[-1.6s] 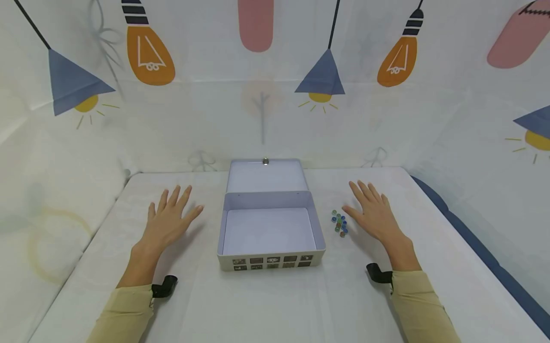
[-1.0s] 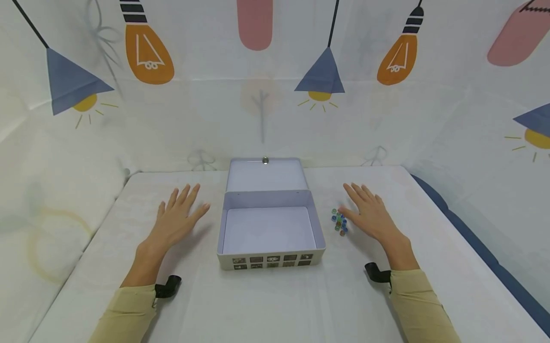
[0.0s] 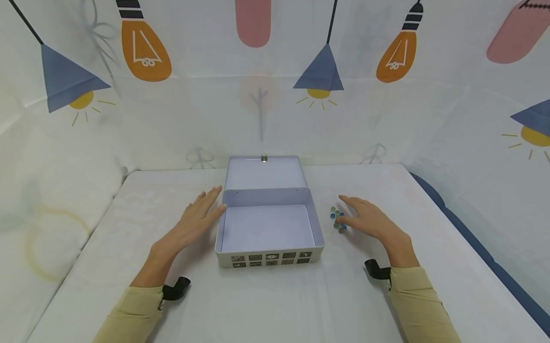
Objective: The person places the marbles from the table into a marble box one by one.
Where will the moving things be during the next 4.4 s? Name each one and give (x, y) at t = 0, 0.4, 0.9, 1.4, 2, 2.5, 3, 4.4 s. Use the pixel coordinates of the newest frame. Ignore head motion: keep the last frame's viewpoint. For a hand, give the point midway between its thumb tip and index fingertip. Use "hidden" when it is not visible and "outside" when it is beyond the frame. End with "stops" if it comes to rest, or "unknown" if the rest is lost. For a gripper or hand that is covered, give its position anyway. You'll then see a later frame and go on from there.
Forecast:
blue glass marble: (343, 220) (343, 220) (343, 220) (343, 220) (343, 218) (344, 216) (345, 213) (330, 201)
right hand: (341, 210) (343, 214) (346, 217) (348, 221) (345, 223) (347, 222) (347, 220) (330, 205)

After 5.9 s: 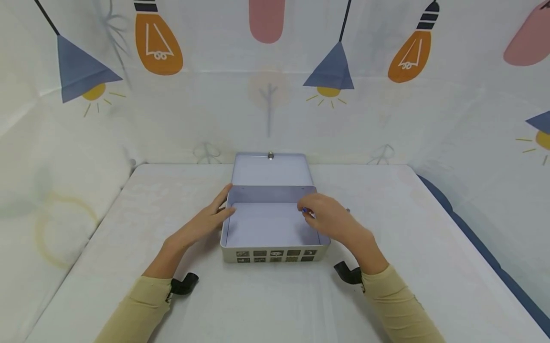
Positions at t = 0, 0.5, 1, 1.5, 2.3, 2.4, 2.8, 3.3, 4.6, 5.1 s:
blue glass marble: (303, 211) (292, 221) (292, 227) hidden hidden hidden (295, 233) stops
right hand: (303, 215) (291, 225) (292, 233) (295, 237) (292, 231) (292, 230) (296, 223) (300, 217) (328, 200) (340, 200)

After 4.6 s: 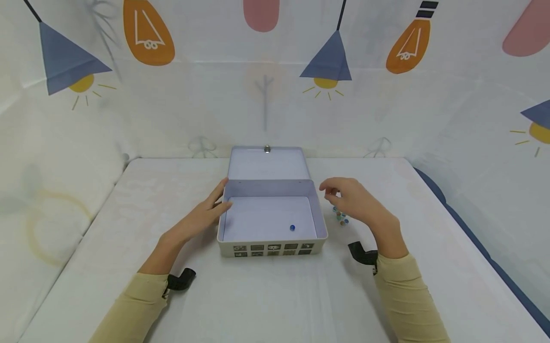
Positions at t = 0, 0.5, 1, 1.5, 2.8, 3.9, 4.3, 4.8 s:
blue glass marble: hidden hidden hidden hidden (344, 202) (342, 194) (339, 189) (333, 187)
right hand: (326, 195) (337, 194) (342, 197) (346, 200) (346, 205) (344, 196) (340, 193) (334, 190)

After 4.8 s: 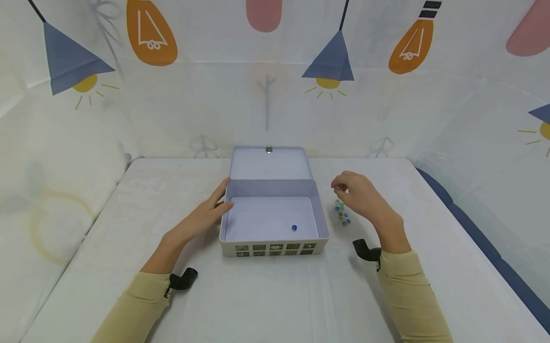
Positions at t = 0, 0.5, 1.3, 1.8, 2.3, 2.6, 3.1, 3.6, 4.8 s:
blue glass marble: (335, 188) (323, 190) (308, 199) (299, 206) (291, 213) (291, 216) (292, 221) (293, 222) (232, 238)
right hand: (336, 191) (324, 193) (308, 203) (299, 211) (290, 219) (290, 223) (294, 226) (294, 225) (311, 200)

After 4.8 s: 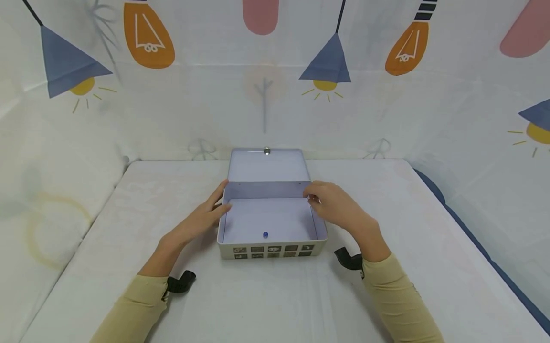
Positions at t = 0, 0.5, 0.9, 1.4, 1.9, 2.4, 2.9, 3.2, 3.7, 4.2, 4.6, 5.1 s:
green glass marble: (336, 203) (336, 203) (336, 203) (336, 203) (336, 203) (335, 202) (335, 200) (336, 197) (336, 194) (334, 192) (328, 192) (321, 195)
right hand: (309, 201) (329, 196) (337, 197) (341, 200) (340, 202) (337, 203) (335, 201) (339, 198) (338, 195) (334, 193) (328, 192) (321, 196)

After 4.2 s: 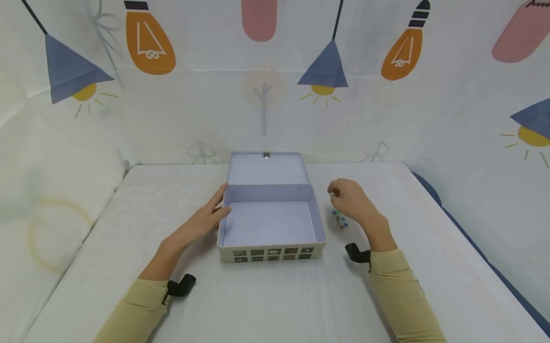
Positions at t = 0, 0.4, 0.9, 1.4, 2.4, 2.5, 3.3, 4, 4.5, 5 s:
green glass marble: (332, 194) (326, 194) (319, 197) (315, 199) (299, 208) (297, 212) (291, 222) hidden hidden hidden
right hand: (332, 195) (326, 194) (319, 198) (316, 201) (299, 213) (297, 216) (295, 226) (297, 230) (297, 229) (295, 224)

